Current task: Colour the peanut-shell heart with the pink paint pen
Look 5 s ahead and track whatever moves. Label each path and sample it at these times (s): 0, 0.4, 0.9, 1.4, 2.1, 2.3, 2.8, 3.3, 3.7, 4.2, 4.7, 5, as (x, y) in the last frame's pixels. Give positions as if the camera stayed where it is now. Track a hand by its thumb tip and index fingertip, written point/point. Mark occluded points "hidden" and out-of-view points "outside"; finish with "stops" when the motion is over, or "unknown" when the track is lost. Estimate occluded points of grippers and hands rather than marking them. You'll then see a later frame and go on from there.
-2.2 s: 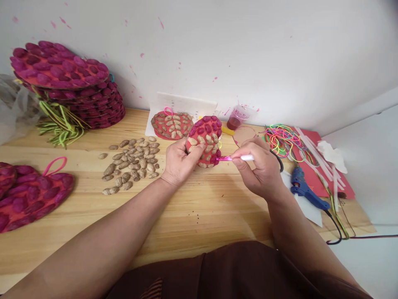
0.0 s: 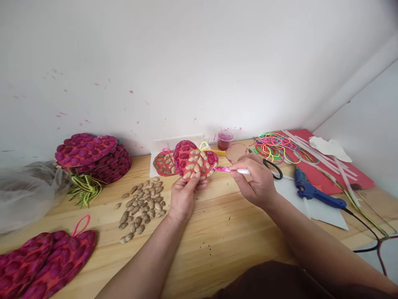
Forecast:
pink and white paint pen: (232, 170) (233, 172) (233, 172) (233, 171) (232, 172) (235, 170) (237, 163) (240, 163) (243, 157) (211, 133) (143, 116) (235, 105)
right hand: (232, 170)/(230, 171) (230, 172)/(230, 174) (230, 173)/(229, 175) (230, 171)/(230, 172) (230, 173)/(230, 175) (233, 169)/(233, 171) (238, 160)/(239, 161) (240, 157)/(240, 160) (247, 151)/(247, 155) (200, 131)/(203, 134) (142, 107)/(154, 107) (230, 103)/(228, 105)

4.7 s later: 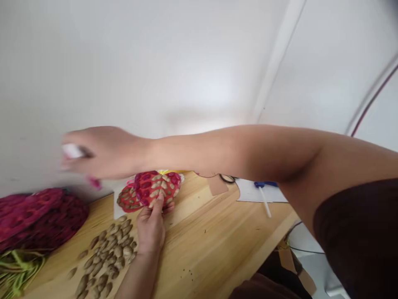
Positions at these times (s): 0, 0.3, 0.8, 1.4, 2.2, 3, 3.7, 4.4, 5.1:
pink and white paint pen: (81, 162) (181, 128) (188, 146) (188, 146) (195, 142) (191, 181) (193, 178) stops
right hand: (78, 153)/(93, 151) (176, 128)/(175, 130) (185, 147)/(186, 148) (185, 147)/(186, 148) (193, 139)/(195, 141) (189, 181)/(191, 180) (191, 177)/(193, 176) stops

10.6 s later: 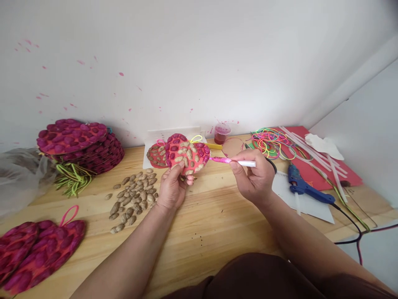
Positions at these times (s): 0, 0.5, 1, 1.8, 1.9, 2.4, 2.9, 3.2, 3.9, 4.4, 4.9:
pink and white paint pen: (234, 162) (231, 163) (227, 165) (229, 163) (229, 163) (228, 164) (226, 164) (223, 168) (222, 167) (229, 163) (226, 168)
left hand: (188, 161)/(184, 165) (187, 161)/(185, 164) (188, 160)/(187, 164) (189, 161)/(186, 165) (188, 161)/(187, 165) (190, 162)/(188, 166) (191, 162)/(188, 168) (194, 164)/(192, 169) (196, 166)/(194, 169) (191, 161)/(189, 167) (195, 165)/(193, 165)
right hand: (231, 164)/(232, 160) (227, 166)/(228, 163) (225, 168)/(224, 165) (226, 165)/(226, 162) (226, 164)/(227, 162) (225, 165)/(226, 163) (224, 165)/(225, 164) (221, 168)/(220, 167) (220, 170)/(218, 169) (226, 165)/(225, 164) (223, 168)/(223, 168)

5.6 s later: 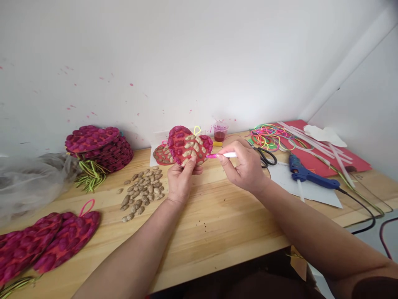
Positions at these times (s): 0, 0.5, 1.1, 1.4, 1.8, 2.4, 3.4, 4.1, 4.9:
pink and white paint pen: (223, 155) (226, 150) (225, 151) (228, 149) (235, 139) (225, 118) (233, 116) (225, 155) (220, 161)
right hand: (220, 156)/(221, 157) (224, 150)/(226, 151) (223, 147)/(226, 148) (223, 146)/(228, 147) (235, 134)/(238, 136) (221, 119)/(223, 120) (232, 114)/(233, 115) (223, 155)/(225, 155) (217, 161)/(218, 161)

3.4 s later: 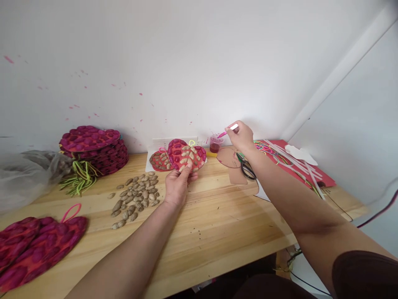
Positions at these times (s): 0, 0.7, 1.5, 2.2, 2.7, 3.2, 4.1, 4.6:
pink and white paint pen: (228, 131) (221, 164) (217, 169) (215, 172) (215, 172) (218, 171) (226, 166) (225, 167)
right hand: (227, 129)/(228, 130) (220, 164)/(221, 164) (213, 170)/(215, 170) (212, 172)/(214, 173) (213, 172)/(214, 172) (216, 170)/(217, 171) (223, 167)/(224, 167) (224, 167)/(226, 166)

